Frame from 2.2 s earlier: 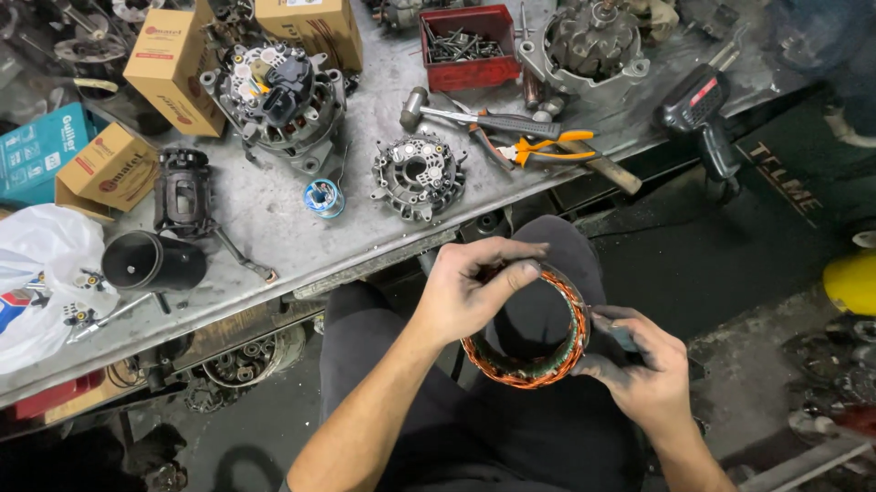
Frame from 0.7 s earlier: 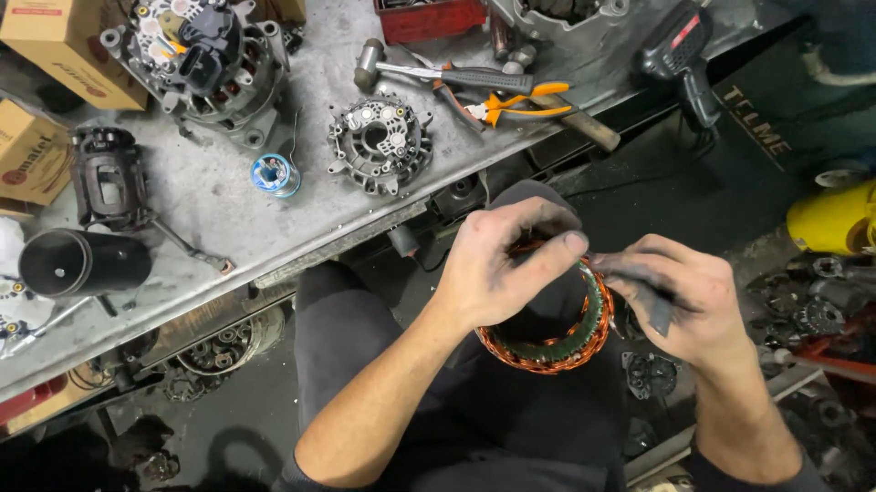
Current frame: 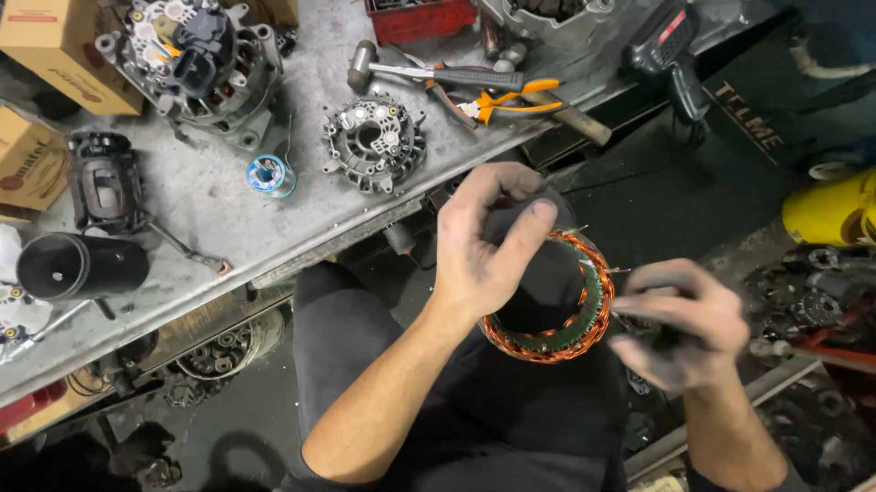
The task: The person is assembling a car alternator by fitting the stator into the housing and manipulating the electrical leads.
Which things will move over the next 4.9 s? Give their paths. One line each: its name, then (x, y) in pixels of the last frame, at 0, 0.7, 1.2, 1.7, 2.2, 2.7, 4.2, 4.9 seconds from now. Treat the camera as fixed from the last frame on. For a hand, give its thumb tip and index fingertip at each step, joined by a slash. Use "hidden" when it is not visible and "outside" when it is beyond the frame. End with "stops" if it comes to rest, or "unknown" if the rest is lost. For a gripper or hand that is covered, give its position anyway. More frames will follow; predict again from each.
copper-wound stator ring: (546, 295) (544, 296) (547, 302) (543, 303) (532, 310) (494, 308) (507, 315) (520, 237)
blue-grey hacksaw blade: (643, 346) (639, 392) (632, 365) (632, 352) (628, 366) hidden (451, 103) (451, 103)
left hand: (548, 210)/(535, 189) (549, 379)/(551, 354) (562, 392)/(555, 361) (579, 402)/(568, 374) (544, 392)/(547, 369) (541, 380)/(537, 360) (541, 392)/(521, 349) (524, 296)/(519, 274)
right hand: (625, 315)/(636, 291) (587, 367)/(606, 343) (583, 366)/(581, 343) (586, 372)/(581, 346) (592, 394)/(567, 357) (582, 42)/outside (519, 356)/(552, 247) (508, 295)/(572, 196)

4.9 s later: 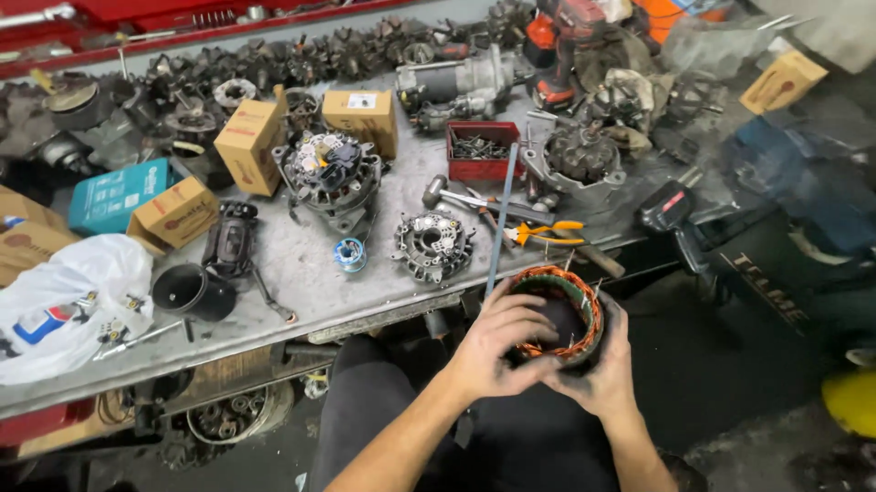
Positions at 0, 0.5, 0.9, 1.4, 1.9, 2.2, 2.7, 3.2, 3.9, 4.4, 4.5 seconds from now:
copper-wound stator ring: (552, 317) (542, 319) (543, 318) (546, 321) (545, 315) (539, 308) (750, 339) (875, 431) (837, 454) (821, 468) (807, 453)
aluminium alternator rear housing with rectifier: (433, 245) (433, 245) (433, 245) (433, 245) (439, 242) (419, 234) (534, 328) (589, 364) (612, 392) stops
left hand: (553, 365)/(550, 344) (545, 361)/(542, 345) (544, 364)/(532, 353) (510, 341)/(505, 309) (439, 289)/(431, 235) (414, 279)/(400, 230) (465, 351)/(506, 317) (544, 368)/(529, 366) (565, 360)/(544, 326) (550, 375)/(535, 335) (556, 378)/(535, 334)
right hand: (538, 368)/(594, 292) (548, 360)/(589, 289) (547, 345)/(586, 290) (542, 358)/(588, 289) (533, 384)/(591, 280) (530, 364)/(578, 272) (824, 379)/(733, 282) outside/(803, 361) outside/(799, 352) outside outside/(799, 333)

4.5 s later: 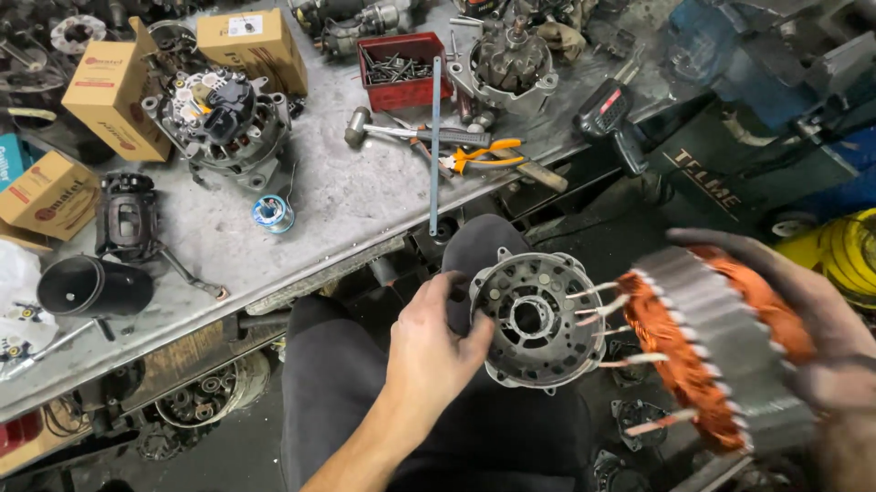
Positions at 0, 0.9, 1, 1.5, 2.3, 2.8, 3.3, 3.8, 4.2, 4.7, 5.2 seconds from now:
copper-wound stator ring: (719, 348) (608, 314) (585, 334) (584, 345) (606, 365) (568, 326) (564, 327) (567, 326) (566, 318) (560, 309) (560, 309)
aluminium alternator rear housing with rectifier: (537, 320) (534, 291) stops
left hand: (485, 315)/(461, 274) (612, 402)/(538, 230) (537, 375)/(522, 238) (494, 356)/(529, 261) (578, 406)/(556, 267) (540, 376)/(520, 254) (530, 373)/(520, 256) (527, 353)/(520, 251) (512, 318)/(518, 247) (493, 302)/(502, 244) (506, 304)/(498, 256)
right hand: (825, 357)/(713, 230) (615, 366)/(675, 206) (670, 340)/(686, 232) (786, 319)/(675, 255) (687, 341)/(617, 267) (664, 337)/(604, 259) (695, 367)/(606, 267) (691, 384)/(615, 278) (692, 380)/(608, 267) (671, 355)/(607, 259) (627, 328)/(608, 257)

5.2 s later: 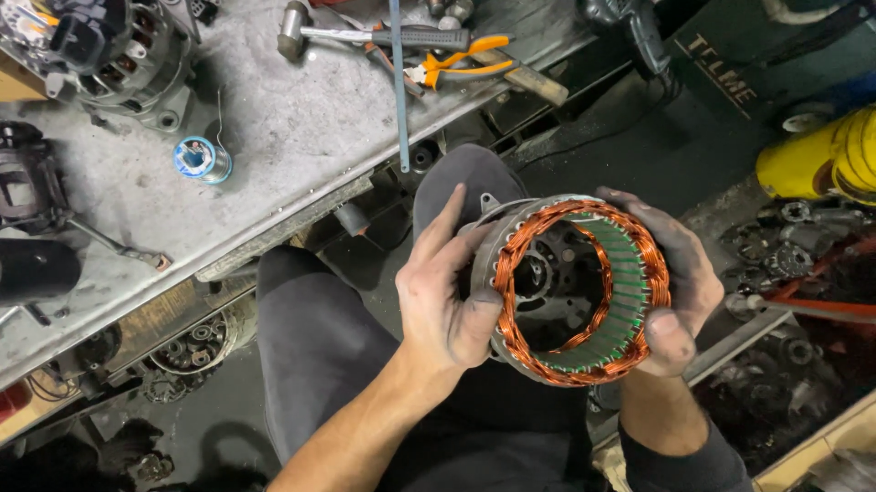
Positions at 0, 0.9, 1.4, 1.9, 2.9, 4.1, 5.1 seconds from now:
copper-wound stator ring: (574, 291) (558, 295) (557, 286) (559, 291) (560, 283) (556, 294) (553, 295)
left hand: (504, 296)/(495, 219) (478, 294)/(506, 220) (487, 284)/(498, 220) (498, 296)/(499, 224) (491, 293)/(497, 227) (533, 355)/(499, 227) (465, 287)/(478, 224)
right hand: (661, 319)/(637, 216) (637, 321)/(622, 218) (635, 292)/(610, 206) (645, 292)/(609, 212) (643, 286)/(608, 211) (640, 293)/(611, 223) (637, 285)/(591, 213)

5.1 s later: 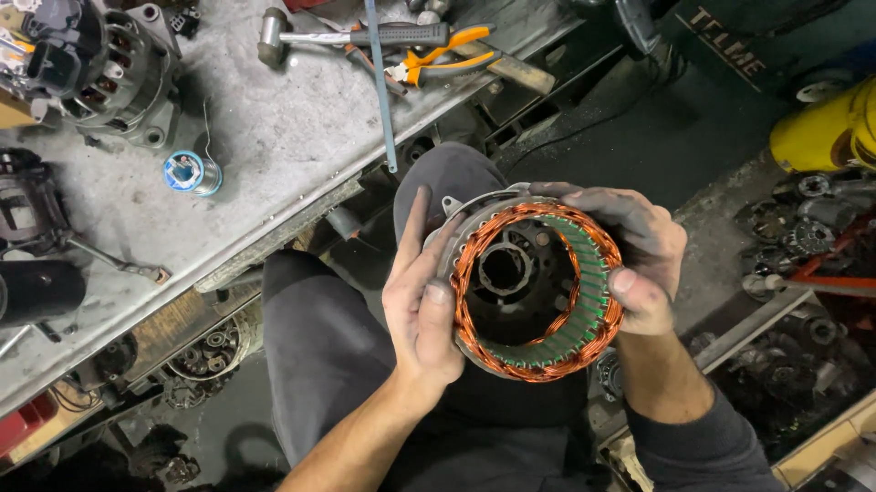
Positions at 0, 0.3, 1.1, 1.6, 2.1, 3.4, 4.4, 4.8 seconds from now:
copper-wound stator ring: (532, 288) (531, 292) (513, 316) (534, 319) stops
left hand: (439, 286)/(458, 219) (434, 285)/(453, 217) (476, 351)/(436, 242) (498, 357)/(461, 246) (502, 369)/(468, 239) (500, 359)/(468, 240) (497, 361)/(467, 245) (494, 369)/(460, 242)
right hand: (615, 274)/(571, 201) (618, 285)/(570, 207) (600, 315)/(566, 238) (525, 345)/(524, 334) (521, 349)/(513, 329) (535, 360)/(525, 344) (534, 383)/(541, 373) (597, 286)/(593, 213)

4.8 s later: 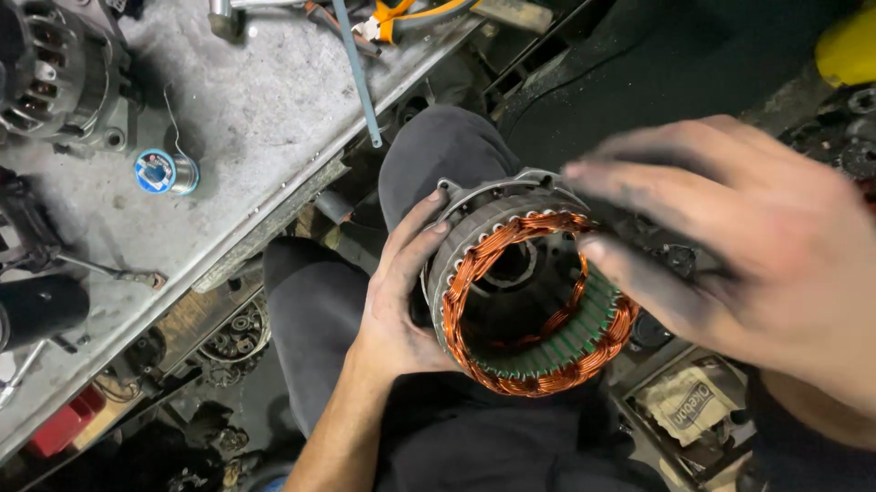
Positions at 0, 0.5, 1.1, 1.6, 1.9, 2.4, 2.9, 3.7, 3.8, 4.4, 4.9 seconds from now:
copper-wound stator ring: (532, 294) (522, 288) (520, 273) (538, 255) (586, 298) (547, 312) (547, 358) (520, 272) (497, 248) (439, 251) (447, 264)
aluminium alternator rear housing with rectifier: (502, 249) (513, 252) (503, 251) (495, 251) (484, 332) (475, 335) (466, 366) (516, 313) (491, 289) (458, 319) (469, 326)
left hand: (496, 352)/(442, 224) (486, 351)/(430, 216) (497, 325)/(425, 211) (510, 323)/(438, 188) (511, 431)/(436, 233) (503, 442)/(454, 270) (483, 466)/(461, 298) (366, 355)/(404, 229) (354, 308)/(415, 220) (348, 297)/(390, 217) (416, 346)/(399, 235)
right hand: (592, 262)/(581, 177) (588, 272)/(545, 177) (545, 220)/(530, 154) (529, 360)/(531, 138) (607, 413)/(582, 141) (556, 418)/(535, 195) (551, 451)/(549, 228) (626, 215)/(583, 186) (631, 201)/(572, 174) (520, 327)/(494, 205) (553, 325)/(501, 208)

